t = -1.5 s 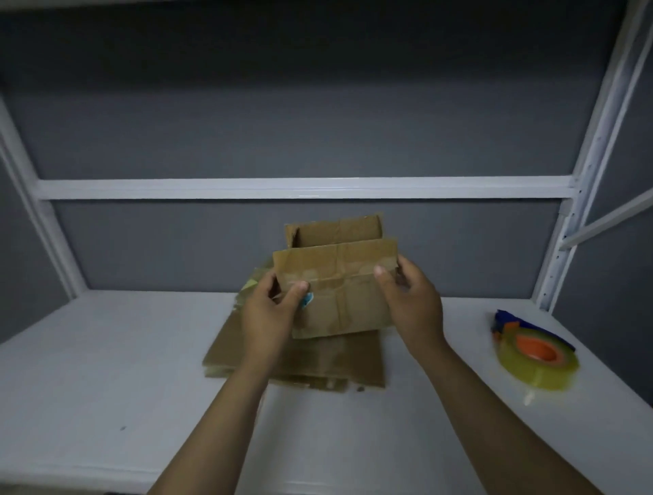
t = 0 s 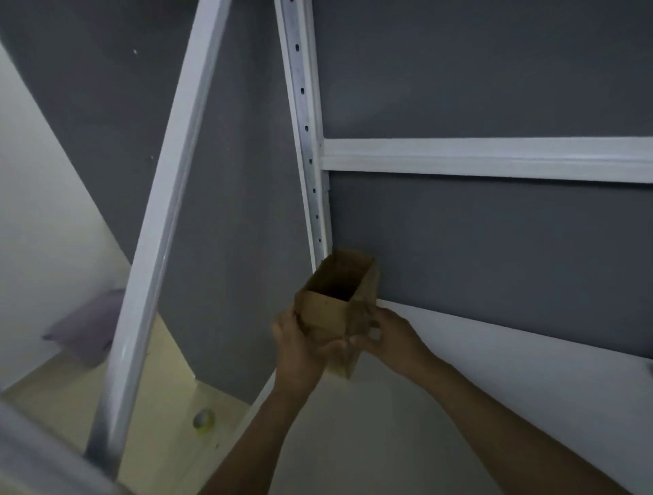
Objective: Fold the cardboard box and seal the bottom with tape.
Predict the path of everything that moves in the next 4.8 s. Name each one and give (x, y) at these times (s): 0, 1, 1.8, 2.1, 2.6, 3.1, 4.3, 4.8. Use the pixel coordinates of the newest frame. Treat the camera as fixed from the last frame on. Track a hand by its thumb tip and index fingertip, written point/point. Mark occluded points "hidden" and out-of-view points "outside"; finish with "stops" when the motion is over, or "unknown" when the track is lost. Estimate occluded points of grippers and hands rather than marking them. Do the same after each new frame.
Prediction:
small plain cardboard box: (337, 306) (340, 288) (371, 309) (371, 309) hidden hidden hidden hidden
left hand: (343, 344)/(299, 307) (340, 310)/(307, 261) outside outside outside unknown
right hand: (346, 337)/(354, 311) (379, 318)/(385, 300) outside outside unknown

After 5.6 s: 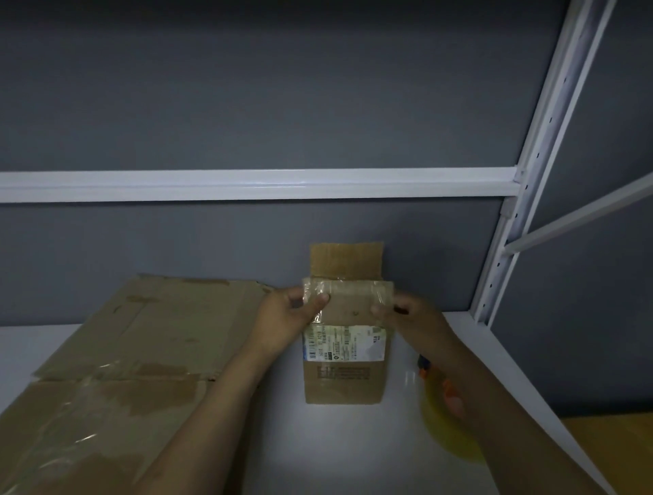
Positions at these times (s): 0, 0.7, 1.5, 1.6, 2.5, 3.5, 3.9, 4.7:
small cardboard box with white label: (346, 329) (346, 337) (350, 337) (349, 357) (375, 375) (369, 365) stops
blue and orange tape dispenser with tape roll: (452, 406) (452, 406) (452, 406) (452, 406) (453, 368) (405, 308) (403, 308) (410, 314)
left hand: (325, 292)/(324, 300) (341, 317)/(332, 288) (341, 346)/(340, 285) (338, 364)/(338, 304) (385, 368)/(365, 321) (358, 273)/(361, 273) (322, 290)/(326, 288) (321, 315)/(324, 315)
right hand: (373, 307)/(368, 311) (370, 304)/(361, 283) (360, 338)/(364, 291) (358, 353)/(360, 308) (465, 359)/(479, 356) (407, 309)/(415, 275) (415, 306)/(396, 263) (414, 311)/(379, 280)

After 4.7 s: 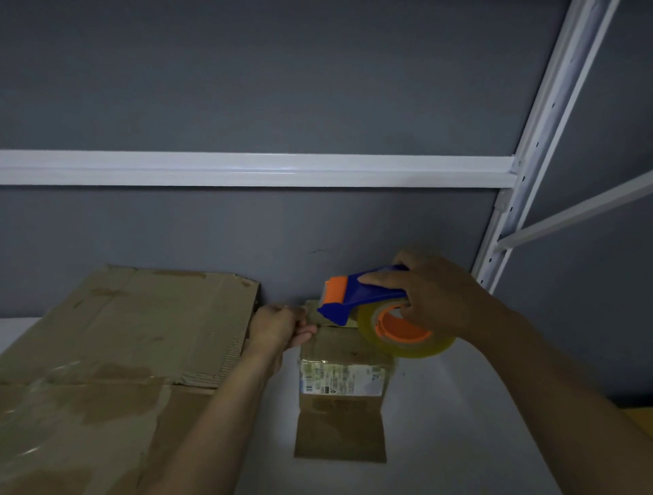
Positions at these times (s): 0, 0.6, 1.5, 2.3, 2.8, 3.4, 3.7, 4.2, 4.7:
small cardboard box with white label: (343, 376) (343, 376) (355, 369) (358, 364) (343, 362) (349, 358) (347, 359) (345, 373) (348, 387)
blue and orange tape dispenser with tape roll: (395, 314) (390, 310) (399, 311) (426, 330) (428, 361) (449, 394) (426, 389) (421, 397) (444, 396)
left hand: (301, 313)/(304, 313) (298, 322)/(304, 331) (348, 337)/(339, 290) (363, 362)/(337, 298) (344, 372)/(331, 296) (357, 378)/(352, 303) (357, 383)/(350, 303) (374, 382)/(350, 304) (367, 390)/(353, 311)
right hand: (400, 311)/(363, 277) (371, 289)/(343, 269) (367, 297)/(356, 279) (406, 324)/(389, 298) (411, 353)/(400, 317) (433, 391)/(426, 346) (399, 370)/(397, 347) (396, 365)/(396, 350) (445, 365)/(443, 369)

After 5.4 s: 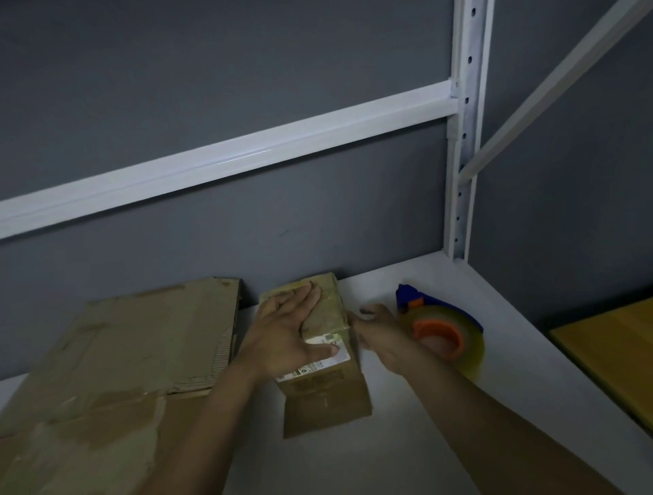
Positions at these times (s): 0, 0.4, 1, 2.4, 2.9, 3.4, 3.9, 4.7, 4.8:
small cardboard box with white label: (314, 347) (312, 348) (318, 337) (327, 338) (327, 338) (327, 338) (309, 314) (303, 310) (305, 309)
blue and orange tape dispenser with tape roll: (439, 337) (439, 337) (439, 337) (387, 289) (413, 275) (426, 282) (384, 306) (378, 305) (388, 304)
left hand: (338, 348)/(319, 280) (339, 353)/(319, 283) (318, 344)/(308, 315) (320, 259)/(320, 266) (265, 271)/(260, 280) (305, 326)/(307, 342) (263, 309)/(270, 309) (319, 344)/(298, 284) (317, 342)/(300, 283)
right hand: (341, 317)/(355, 308) (333, 310)/(332, 293) (352, 277)/(352, 286) (386, 297)/(375, 233) (405, 278)/(383, 226) (420, 283)/(382, 249) (370, 305)/(341, 263) (361, 303)/(333, 258) (369, 302)/(342, 258)

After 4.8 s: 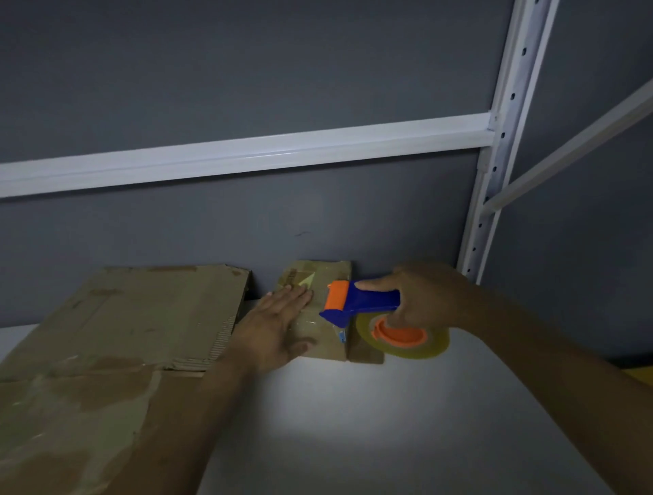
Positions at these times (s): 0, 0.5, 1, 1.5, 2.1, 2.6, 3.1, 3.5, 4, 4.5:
small cardboard box with white label: (315, 311) (318, 305) (313, 302) (307, 302) (313, 307) (304, 306) (301, 310) (298, 304) (297, 304) (297, 328)
blue and orange tape dispenser with tape roll: (393, 322) (402, 334) (414, 350) (402, 348) (434, 370) stops
left hand: (317, 346)/(309, 285) (312, 340)/(308, 283) (320, 347)/(320, 291) (325, 352)/(321, 291) (318, 296)/(320, 273) (301, 285)/(310, 284) (277, 335)/(288, 300) (298, 312)/(287, 301) (286, 322)/(288, 299) (290, 333)/(287, 281)
right hand: (374, 316)/(355, 268) (384, 333)/(368, 284) (393, 353)/(384, 298) (373, 327)/(371, 310) (378, 307)/(384, 289) (338, 326)/(326, 284) (339, 319)/(324, 287) (314, 303)/(311, 286) (327, 316)/(315, 288) (344, 314)/(330, 297)

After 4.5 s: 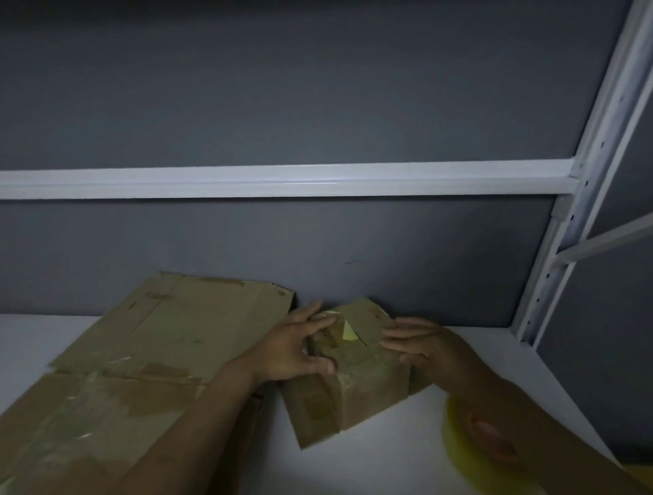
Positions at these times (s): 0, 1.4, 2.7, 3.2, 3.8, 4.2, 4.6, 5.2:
small cardboard box with white label: (354, 365) (362, 369) (362, 369) (353, 357) (343, 350) (346, 347) (346, 347) (336, 341)
blue and orange tape dispenser with tape roll: (492, 439) (483, 365) (475, 376) (458, 381) (467, 382) (453, 401) (486, 427) (492, 439)
left hand: (341, 368)/(338, 310) (479, 393)/(462, 342) (303, 342)/(304, 367) (300, 334)/(289, 336) (358, 397)/(355, 321) (365, 392)/(358, 322) (361, 338)/(352, 307) (347, 333)/(351, 312)
right hand: (396, 354)/(381, 334) (498, 361)/(530, 357) (443, 364)/(424, 303) (423, 367)/(410, 309) (437, 371)/(421, 313) (420, 380)/(406, 334) (470, 408)/(467, 394) (373, 336)/(370, 346)

